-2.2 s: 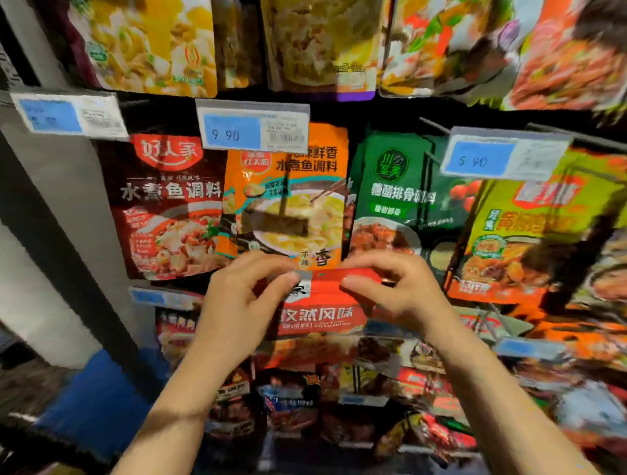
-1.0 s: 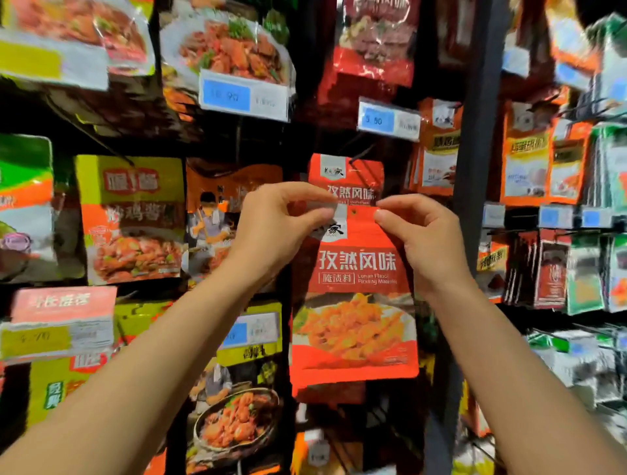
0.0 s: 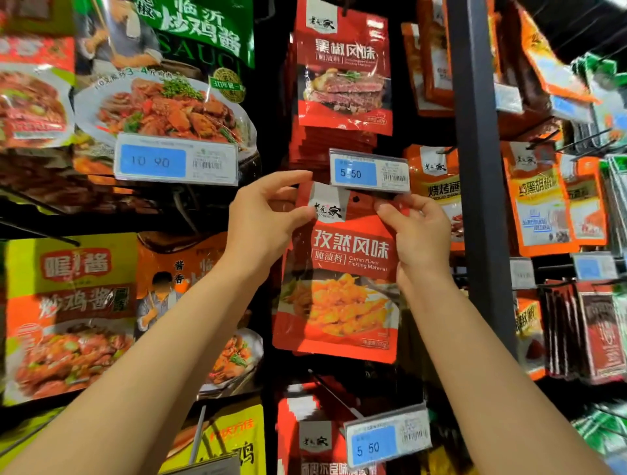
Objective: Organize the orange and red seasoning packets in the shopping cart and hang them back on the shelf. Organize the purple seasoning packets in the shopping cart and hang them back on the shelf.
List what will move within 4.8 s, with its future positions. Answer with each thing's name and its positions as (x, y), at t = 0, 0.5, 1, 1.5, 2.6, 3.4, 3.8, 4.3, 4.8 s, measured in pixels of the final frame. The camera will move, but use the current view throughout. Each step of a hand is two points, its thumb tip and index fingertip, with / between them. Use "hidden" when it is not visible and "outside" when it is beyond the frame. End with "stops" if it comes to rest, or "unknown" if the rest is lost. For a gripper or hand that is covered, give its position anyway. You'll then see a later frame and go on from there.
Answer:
red cumin seasoning packet: (339, 274) (343, 283) (343, 285) (321, 305) hidden hidden hidden hidden hidden
left hand: (316, 208)/(312, 173) (308, 226)/(301, 194) (317, 276)/(294, 210) outside unknown
right hand: (381, 198)/(396, 194) (364, 211)/(379, 208) (354, 276)/(390, 231) (257, 457)/(257, 447) unknown

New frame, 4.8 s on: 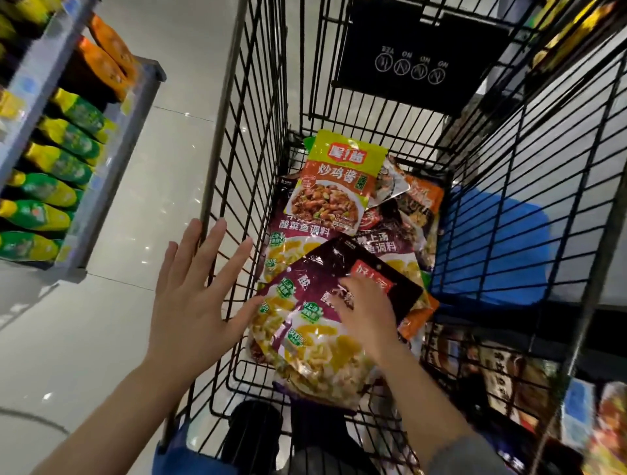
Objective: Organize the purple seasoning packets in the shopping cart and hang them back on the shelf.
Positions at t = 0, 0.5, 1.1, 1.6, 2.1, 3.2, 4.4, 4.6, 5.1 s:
purple fish seasoning pouch: (338, 328) (316, 336) (316, 336) (316, 336) (316, 336) (316, 336) (305, 341) (306, 339) (301, 364)
purple fish seasoning pouch: (294, 243) (294, 243) (294, 243) (294, 243) (294, 237) (516, 345) (410, 312) (409, 321) (429, 432)
purple fish seasoning pouch: (389, 247) (380, 239) (418, 302) (414, 285) (414, 285) (414, 285) (408, 237) (415, 242) hidden
left hand: (263, 290)/(246, 239) (260, 287)/(245, 241) (262, 296)/(253, 249) (258, 286)/(251, 245) (257, 285)/(251, 245) (259, 296)/(254, 255) (342, 270)/(369, 260) (345, 274)/(362, 261) (294, 328)/(294, 318)
right hand: (328, 294)/(337, 279) (398, 255)/(412, 241) (439, 332)/(441, 320) (349, 237)/(360, 230) (340, 233)/(353, 227) (549, 330)/(563, 297) (423, 249)/(433, 235) (439, 253)/(442, 242) (506, 418)/(504, 418)

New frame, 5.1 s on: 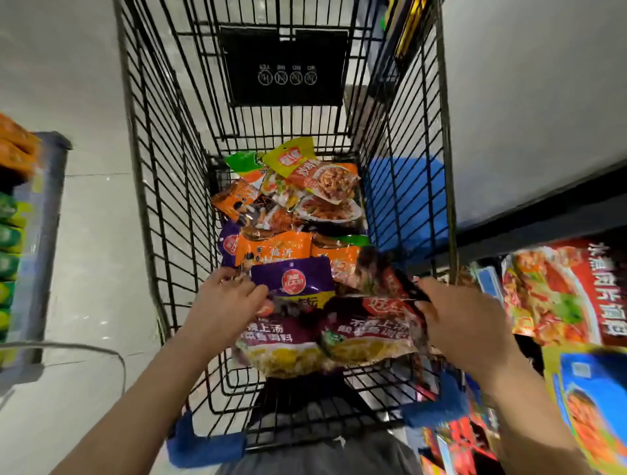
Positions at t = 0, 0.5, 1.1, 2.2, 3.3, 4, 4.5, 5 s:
purple fish seasoning pouch: (277, 338) (275, 287) (269, 262) (277, 279) (285, 336) (312, 370) (299, 365) (270, 313)
purple fish seasoning pouch: (372, 328) (383, 331) (379, 325) hidden (395, 423) (395, 423) (395, 423) (389, 357)
left hand: (257, 305)/(254, 296) (252, 278)/(249, 257) (255, 262)/(250, 253) (196, 216)/(175, 184) (250, 312)/(249, 301) (304, 361)/(317, 359) (278, 352)/(290, 352) (245, 302)/(257, 296)
right hand: (418, 295)/(419, 297) (425, 302)/(420, 298) (423, 301)/(420, 279) (260, 217)/(262, 200) (287, 324)/(285, 305) (383, 376)/(372, 356) (337, 374)/(333, 356) (431, 333)/(442, 330)

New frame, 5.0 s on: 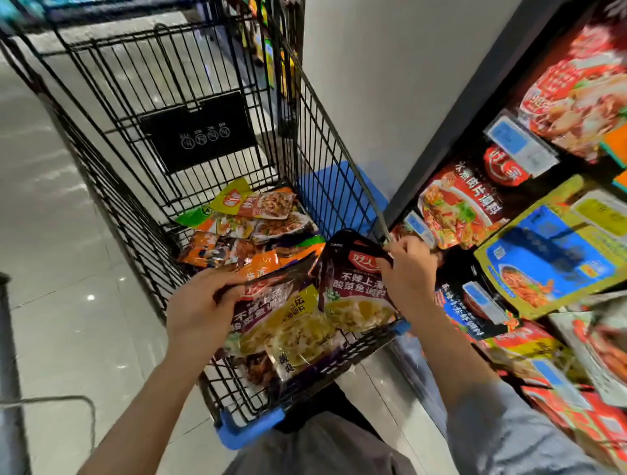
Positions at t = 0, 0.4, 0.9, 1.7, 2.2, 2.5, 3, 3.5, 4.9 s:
purple fish seasoning pouch: (263, 306) (256, 307) (218, 298) (249, 277) (303, 249) (314, 229) outside outside outside
purple fish seasoning pouch: (358, 284) (355, 291) (375, 281) (620, 292) outside outside hidden outside outside
left hand: (238, 285)/(245, 277) (230, 279)/(233, 268) (185, 227)/(184, 213) (170, 15)/outside outside outside unknown
right hand: (385, 265)/(391, 259) (381, 258)/(382, 260) (396, 198)/(397, 200) outside unknown

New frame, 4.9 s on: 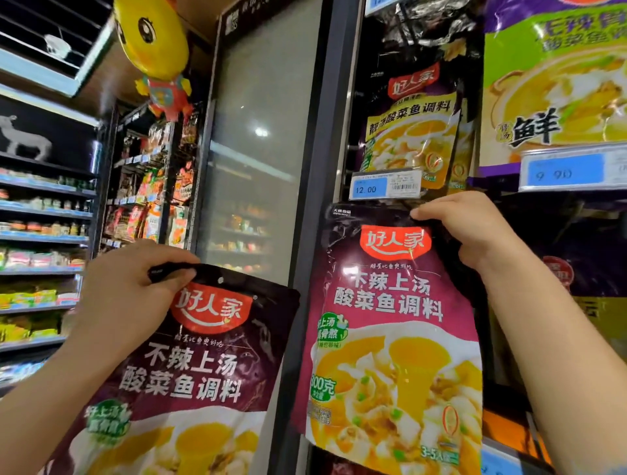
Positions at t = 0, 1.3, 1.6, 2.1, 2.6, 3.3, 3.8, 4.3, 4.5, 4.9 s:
purple fish seasoning pouch: (181, 387) (184, 390) (185, 393) (183, 382) (195, 384) (207, 395) (205, 402) (188, 418) (186, 433) (263, 424)
purple fish seasoning pouch: (394, 338) (374, 313) (375, 310) (376, 313) (383, 312) (391, 314) (387, 305) (392, 307) (432, 252) (432, 252)
left hand: (192, 271)/(214, 265) (194, 280)/(209, 261) (198, 285)/(214, 266) (193, 267)/(204, 250) (204, 270)/(212, 258) (208, 286)/(217, 275) (215, 294)/(234, 277) (199, 288)/(213, 279) (202, 288)/(211, 275) (270, 274)/(282, 259)
right hand: (409, 215)/(409, 214) (389, 203)/(390, 187) (388, 204)/(389, 187) (384, 207)/(386, 193) (401, 210)/(400, 210) (405, 224)/(414, 202) (343, 295)/(361, 260) (355, 296)/(378, 264) (346, 277)/(363, 260) (337, 288)/(324, 280)

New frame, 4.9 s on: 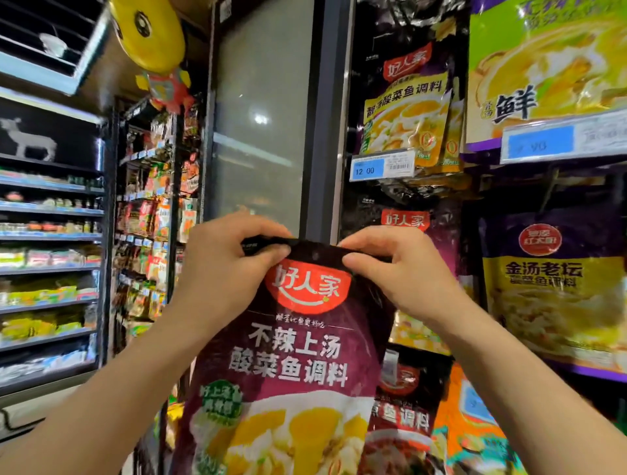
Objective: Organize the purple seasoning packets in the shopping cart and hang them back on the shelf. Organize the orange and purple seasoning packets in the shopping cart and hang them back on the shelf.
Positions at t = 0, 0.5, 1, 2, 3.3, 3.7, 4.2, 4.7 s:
purple fish seasoning pouch: (289, 362) (349, 347) (393, 315) (384, 292) (400, 282) (387, 271) (387, 271) hidden
left hand: (286, 247)/(296, 232) (352, 235)/(353, 225) (341, 216)/(330, 195) (355, 209)/(346, 190) (409, 286)/(388, 243) (394, 325)/(380, 274) outside unknown
right hand: (343, 257)/(331, 251) (409, 251)/(406, 249) (408, 202)/(411, 200) (406, 191)/(403, 188) (401, 280)/(391, 250) (386, 311)/(374, 252) outside outside

